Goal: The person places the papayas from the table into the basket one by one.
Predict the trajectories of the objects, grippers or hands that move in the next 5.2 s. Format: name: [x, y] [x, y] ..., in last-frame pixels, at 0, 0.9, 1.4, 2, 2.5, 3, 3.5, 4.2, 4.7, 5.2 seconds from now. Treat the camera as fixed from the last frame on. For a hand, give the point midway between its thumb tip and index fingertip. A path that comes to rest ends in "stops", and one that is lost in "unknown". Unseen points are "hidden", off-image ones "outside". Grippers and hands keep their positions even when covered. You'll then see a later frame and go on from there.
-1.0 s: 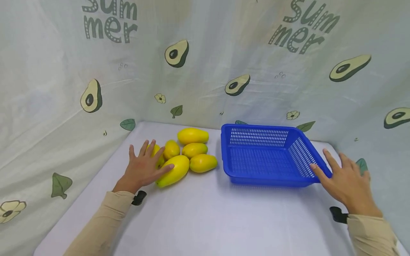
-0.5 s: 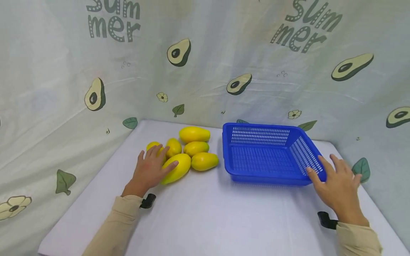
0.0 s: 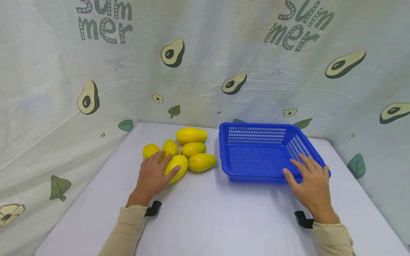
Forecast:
large yellow papaya: [174, 169] [175, 169] [174, 169] [174, 169] [176, 170] [175, 168] [177, 165] [183, 162] [186, 159] [192, 154]
left hand: [174, 163] [175, 167] [174, 169] [174, 170] [174, 171] [174, 169] [174, 165] [180, 161] [183, 157] [190, 151]
right hand: [292, 167] [274, 176] stops

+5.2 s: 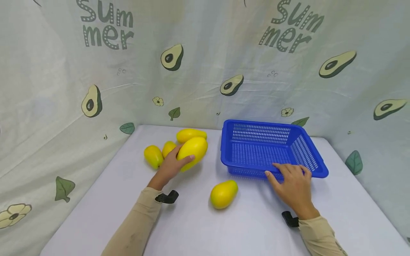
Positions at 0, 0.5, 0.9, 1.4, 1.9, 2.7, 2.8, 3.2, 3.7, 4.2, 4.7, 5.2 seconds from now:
large yellow papaya: [192, 152] [197, 145] [207, 137] [219, 131] [231, 127] [253, 123] [256, 121] [262, 122] [270, 124] [279, 127] [283, 129] [272, 154]
left hand: [190, 151] [195, 142] [206, 136] [217, 130] [227, 125] [246, 121] [248, 121] [257, 121] [266, 124] [273, 128] [278, 129] [272, 124]

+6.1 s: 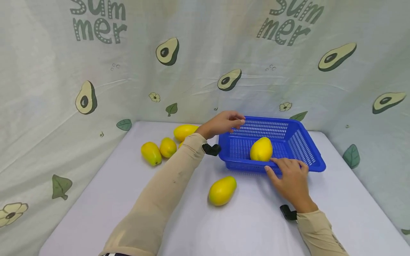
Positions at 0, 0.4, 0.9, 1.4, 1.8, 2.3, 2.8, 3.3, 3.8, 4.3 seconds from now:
left hand: [247, 121] [245, 125] [233, 132] [220, 140] [217, 152] [215, 167] [218, 183] [222, 189] [224, 193] [222, 189]

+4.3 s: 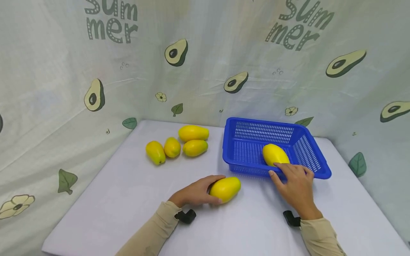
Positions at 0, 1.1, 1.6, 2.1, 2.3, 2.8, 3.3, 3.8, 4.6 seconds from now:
yellow papaya with green tip: [225, 190] [219, 183] [215, 175] [210, 172] [208, 171] [204, 163] [202, 157] [199, 152] [205, 143]
left hand: [226, 191] [219, 183] [215, 175] [209, 172] [206, 169] [203, 161] [202, 156] [198, 150] [204, 141]

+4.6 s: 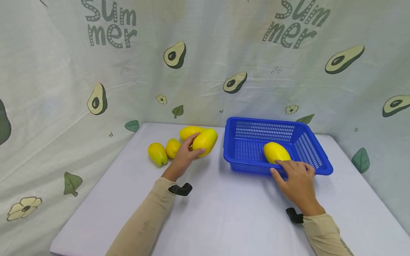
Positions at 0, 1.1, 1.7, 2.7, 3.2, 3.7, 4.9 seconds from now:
yellow papaya with green tip: [204, 143] [218, 132] [225, 127] [240, 121] [244, 121] [245, 118] [262, 117]
left hand: [204, 141] [218, 129] [227, 124] [241, 119] [247, 118] [248, 114] [265, 114]

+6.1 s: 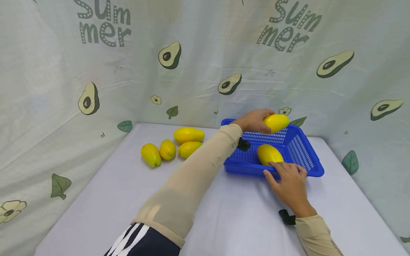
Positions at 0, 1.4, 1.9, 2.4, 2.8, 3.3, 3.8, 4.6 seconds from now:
yellow papaya with green tip: [275, 124] [270, 146] stops
left hand: [277, 123] [246, 123] [238, 132] [230, 150] [220, 156] [195, 152] [169, 149] [131, 149]

